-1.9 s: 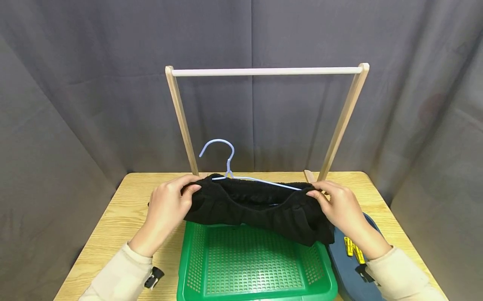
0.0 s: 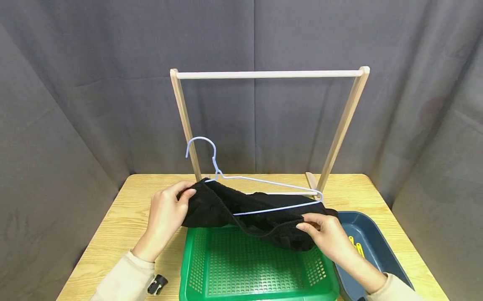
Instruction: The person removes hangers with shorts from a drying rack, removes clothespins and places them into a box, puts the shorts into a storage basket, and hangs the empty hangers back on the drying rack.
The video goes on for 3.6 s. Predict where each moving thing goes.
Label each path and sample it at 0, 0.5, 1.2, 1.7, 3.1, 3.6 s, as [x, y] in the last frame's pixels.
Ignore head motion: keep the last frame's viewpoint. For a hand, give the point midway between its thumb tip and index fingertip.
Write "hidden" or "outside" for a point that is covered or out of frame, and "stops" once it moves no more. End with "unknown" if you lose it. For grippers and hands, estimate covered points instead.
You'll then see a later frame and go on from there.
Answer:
light blue wire hanger: [224, 190] [223, 190] [234, 192] [241, 193] [256, 187] [281, 180]
left hand: [198, 186] [199, 187] [208, 187] [215, 187] [208, 183] [193, 183]
right hand: [296, 219] [290, 220] [286, 210] [279, 187] [282, 180] [306, 175]

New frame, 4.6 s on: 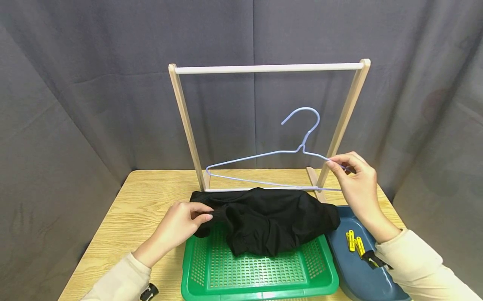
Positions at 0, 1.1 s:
left hand: [216, 210] [197, 168]

